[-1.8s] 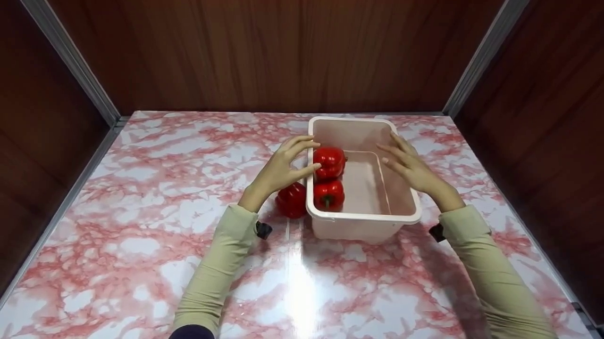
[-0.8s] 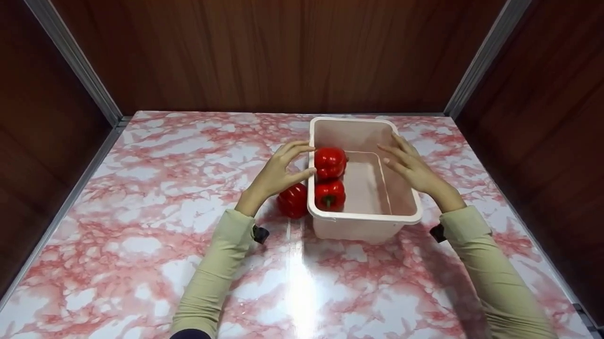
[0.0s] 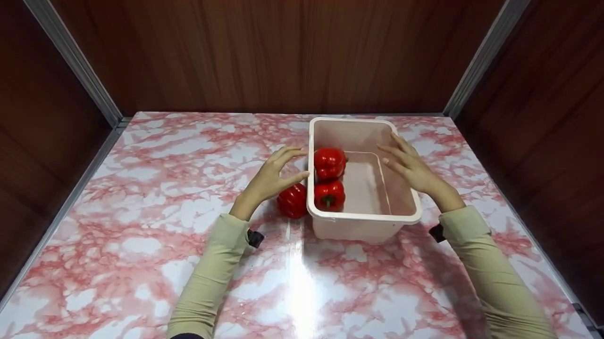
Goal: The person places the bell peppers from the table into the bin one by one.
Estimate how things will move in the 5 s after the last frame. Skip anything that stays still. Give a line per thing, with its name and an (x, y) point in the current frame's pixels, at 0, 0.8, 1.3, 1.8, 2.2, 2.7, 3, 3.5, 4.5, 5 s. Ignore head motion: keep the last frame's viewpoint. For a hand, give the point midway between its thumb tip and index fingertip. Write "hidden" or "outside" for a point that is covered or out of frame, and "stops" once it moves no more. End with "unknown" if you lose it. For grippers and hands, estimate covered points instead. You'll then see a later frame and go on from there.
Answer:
left hand: (313, 160) (308, 167) (306, 171) (306, 177) (305, 180) (306, 187) (305, 191) (307, 194) (306, 197) (303, 192)

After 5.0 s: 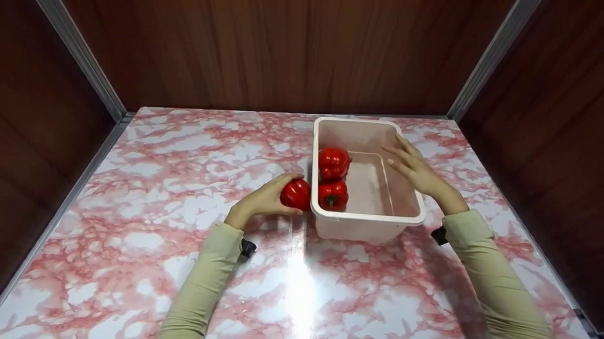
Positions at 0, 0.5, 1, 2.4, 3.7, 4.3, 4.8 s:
red bell pepper: (296, 195) (294, 190) (292, 185) (288, 177) (289, 164) (291, 159) (292, 157)
left hand: (307, 191) (305, 185) (301, 181) (298, 173) (299, 160) (301, 156) (303, 153)

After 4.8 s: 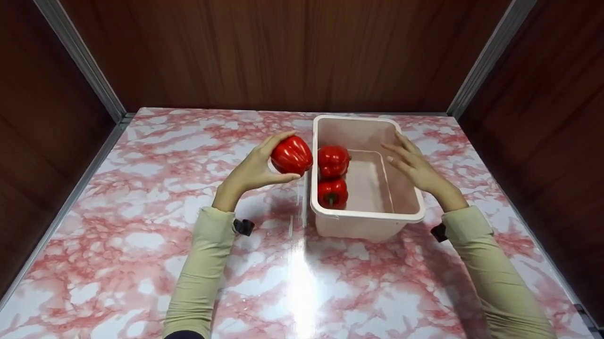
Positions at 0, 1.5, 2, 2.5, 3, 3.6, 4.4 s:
red bell pepper: (292, 155) (298, 152) (302, 151) (307, 151) (311, 151) (319, 152) (328, 155)
left hand: (302, 152) (309, 149) (313, 148) (319, 149) (323, 148) (330, 149) (340, 151)

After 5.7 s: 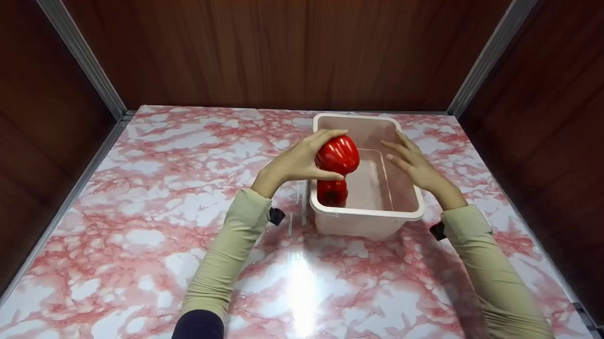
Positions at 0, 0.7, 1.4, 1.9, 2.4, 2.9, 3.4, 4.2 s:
red bell pepper: (337, 155) (343, 157) (348, 158) (351, 159) (356, 160) (361, 161) (364, 162) (367, 165)
left hand: (349, 153) (355, 154) (360, 155) (363, 156) (368, 158) (372, 158) (376, 159) (380, 161)

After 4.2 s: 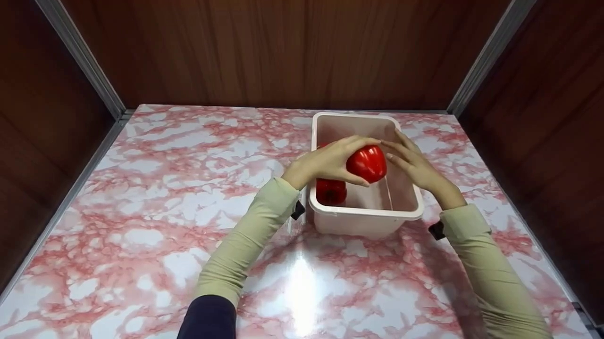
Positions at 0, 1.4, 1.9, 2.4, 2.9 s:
red bell pepper: (366, 164) (354, 202) stops
left hand: (379, 160) (370, 157) (368, 156) (365, 155) (358, 152)

